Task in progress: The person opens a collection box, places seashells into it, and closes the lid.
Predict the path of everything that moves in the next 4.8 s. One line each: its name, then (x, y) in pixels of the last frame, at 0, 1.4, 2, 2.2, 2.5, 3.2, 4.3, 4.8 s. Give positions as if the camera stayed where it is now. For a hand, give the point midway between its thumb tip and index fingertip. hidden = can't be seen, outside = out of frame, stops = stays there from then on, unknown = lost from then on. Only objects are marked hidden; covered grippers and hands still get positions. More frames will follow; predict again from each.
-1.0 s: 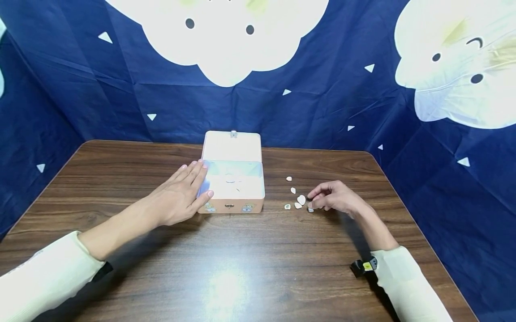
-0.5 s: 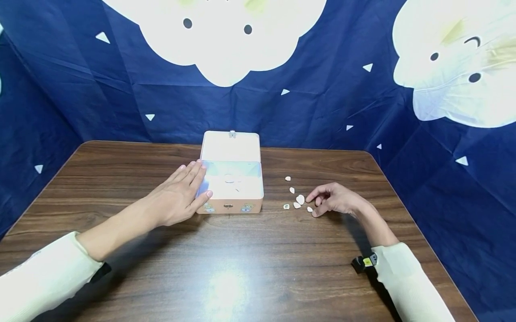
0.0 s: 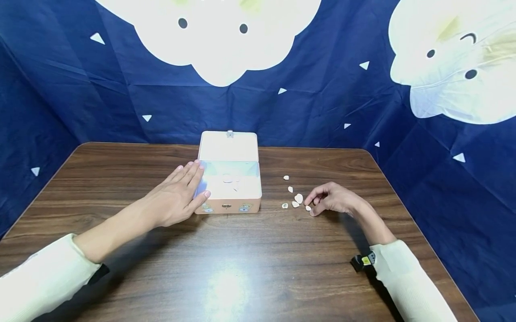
small white seashell: (308, 207) (310, 201) (305, 195) (304, 191) (298, 189) (288, 184) (284, 179) (277, 178)
right hand: (302, 211) (304, 206) (300, 199) (298, 195) (293, 192) (281, 188) (276, 183) (270, 181)

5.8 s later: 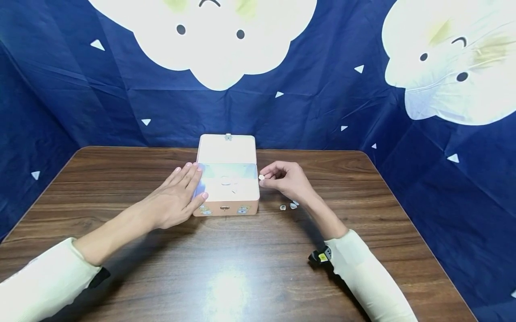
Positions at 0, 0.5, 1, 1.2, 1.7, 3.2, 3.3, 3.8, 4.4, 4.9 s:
small white seashell: (261, 177) (255, 175) (249, 174) (247, 173) (239, 173) hidden hidden hidden hidden hidden
right hand: (254, 179) (247, 177) (242, 176) (239, 176) (230, 176) (225, 171) (225, 171) (226, 170) (233, 170) (244, 171)

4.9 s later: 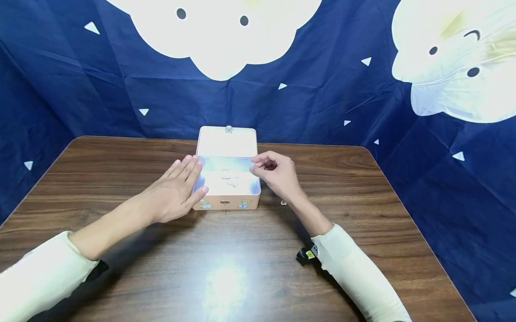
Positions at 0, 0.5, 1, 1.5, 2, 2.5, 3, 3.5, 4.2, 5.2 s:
right hand: (245, 165) (262, 168) (279, 173) (289, 178) (294, 188) (294, 197) (290, 200) (292, 199) (294, 197) (287, 192)

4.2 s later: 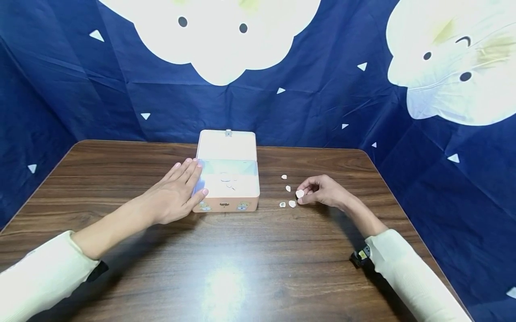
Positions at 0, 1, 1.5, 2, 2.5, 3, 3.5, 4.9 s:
large round white seashell: (300, 193) (293, 189) (289, 187) (284, 183) (279, 180) (274, 175) (270, 171) (262, 168)
right hand: (293, 199) (286, 194) (281, 191) (276, 187) (271, 184) (266, 179) (262, 176) (254, 173)

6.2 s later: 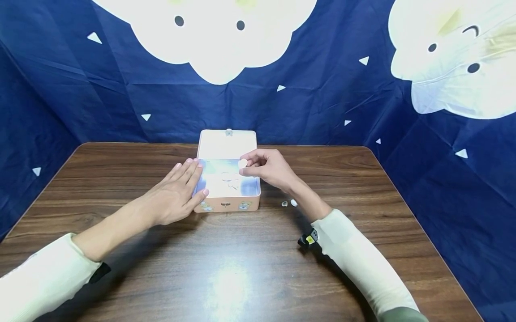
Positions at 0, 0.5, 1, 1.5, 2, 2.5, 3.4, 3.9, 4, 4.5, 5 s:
right hand: (233, 167) (231, 162) (231, 163) (231, 166) (233, 165) (243, 167) (259, 173) (267, 174) (269, 174) (277, 174) (282, 175)

